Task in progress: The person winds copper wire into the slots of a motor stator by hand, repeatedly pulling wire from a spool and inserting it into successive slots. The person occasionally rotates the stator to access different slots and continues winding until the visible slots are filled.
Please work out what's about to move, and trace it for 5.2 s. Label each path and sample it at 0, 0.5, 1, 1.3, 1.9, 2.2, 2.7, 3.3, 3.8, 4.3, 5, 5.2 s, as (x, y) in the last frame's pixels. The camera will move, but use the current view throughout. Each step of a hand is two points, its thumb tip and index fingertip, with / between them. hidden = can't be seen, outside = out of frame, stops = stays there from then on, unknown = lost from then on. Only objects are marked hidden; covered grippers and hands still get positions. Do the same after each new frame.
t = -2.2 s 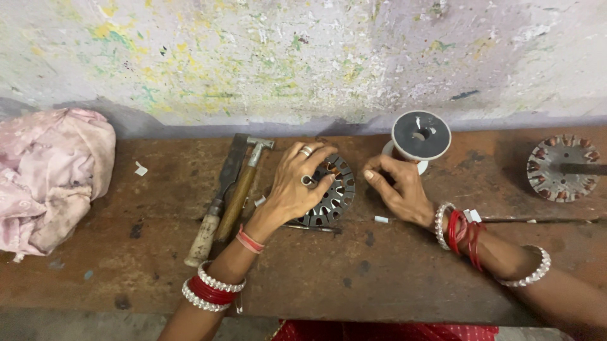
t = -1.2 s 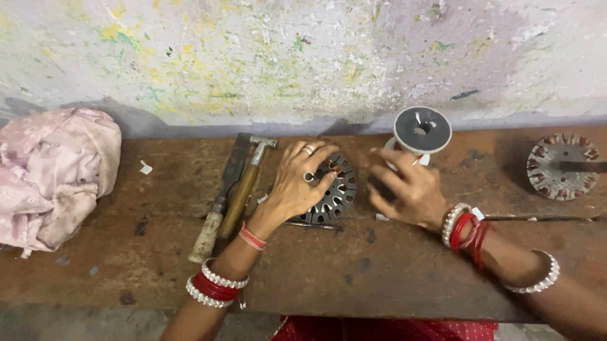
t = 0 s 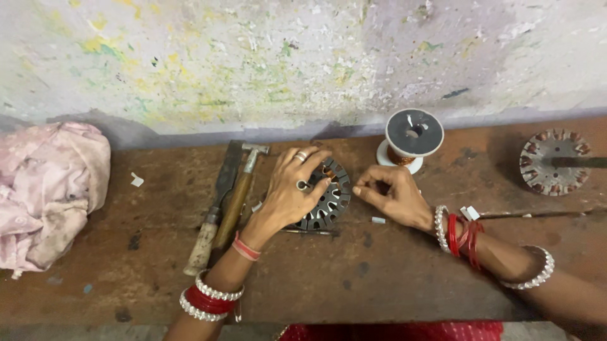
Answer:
white spool of copper wire: (411, 142) (411, 142) (411, 142) (418, 138) (439, 136) stops
right hand: (359, 191)/(361, 189) (369, 184)/(376, 178) (386, 156)/(399, 135) (405, 146)/(413, 107) (360, 183)/(352, 160) (354, 178)/(353, 171) (354, 172)/(355, 168) (357, 183)/(353, 186) (356, 173)/(357, 167) (371, 185)/(368, 190) (357, 170)/(355, 167) (356, 175)/(353, 172)

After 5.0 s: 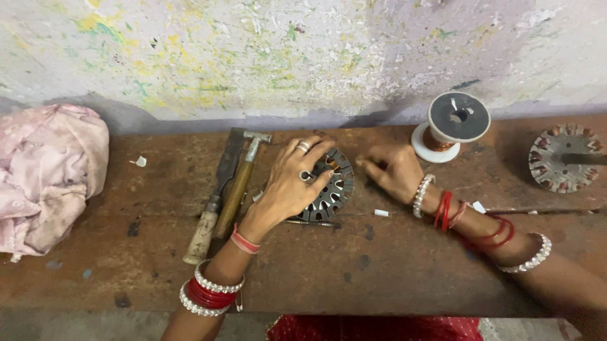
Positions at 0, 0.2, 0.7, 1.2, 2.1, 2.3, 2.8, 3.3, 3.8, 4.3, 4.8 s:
right hand: (362, 161)/(360, 158) (361, 166)/(358, 162) (373, 171)/(368, 176) (363, 171)/(360, 166) (365, 183)/(361, 176) (362, 168)/(360, 163) (367, 187)/(365, 190) (362, 169)/(359, 165) (369, 186)/(366, 188) (365, 168)/(362, 165) (361, 165)/(359, 162)

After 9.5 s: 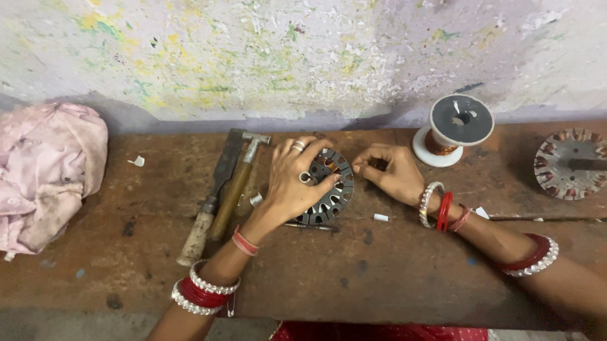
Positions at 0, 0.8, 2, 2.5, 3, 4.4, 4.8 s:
right hand: (357, 168)/(356, 166) (372, 171)/(367, 176) (356, 167)/(354, 159) (357, 165)/(356, 160) (357, 166)/(355, 159) (365, 174)/(362, 177) (364, 182)/(360, 174)

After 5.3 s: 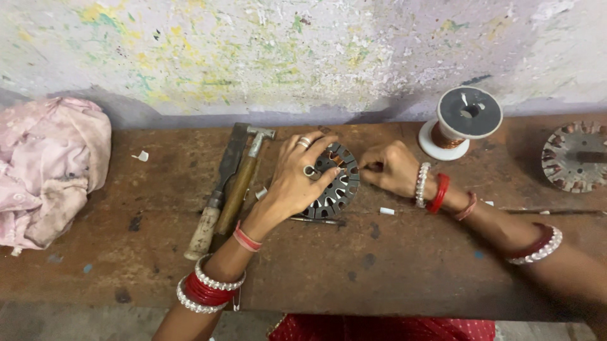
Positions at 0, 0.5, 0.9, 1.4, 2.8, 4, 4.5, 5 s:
right hand: (363, 172)/(360, 168) (362, 156)/(362, 154) (366, 157)/(364, 157) (365, 153)/(364, 151) (364, 159)/(362, 155) (366, 154)/(365, 154) (371, 171)/(370, 177) (364, 170)/(362, 163)

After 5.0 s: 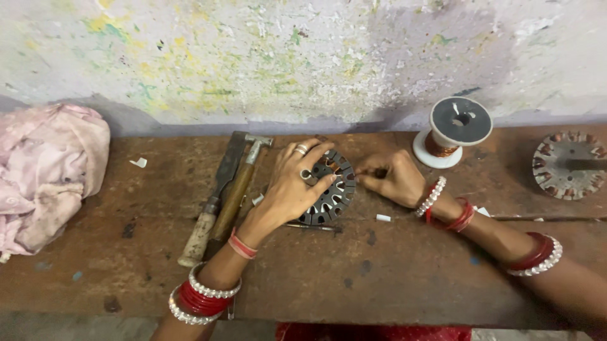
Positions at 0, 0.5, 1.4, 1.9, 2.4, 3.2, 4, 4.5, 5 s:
right hand: (361, 178)/(358, 170) (357, 166)/(355, 162) (364, 180)/(361, 183) (360, 178)/(356, 171) (359, 165)/(356, 164) (370, 167)/(367, 172) (358, 169)/(357, 165) (370, 171)/(365, 176) (363, 187)/(360, 180)

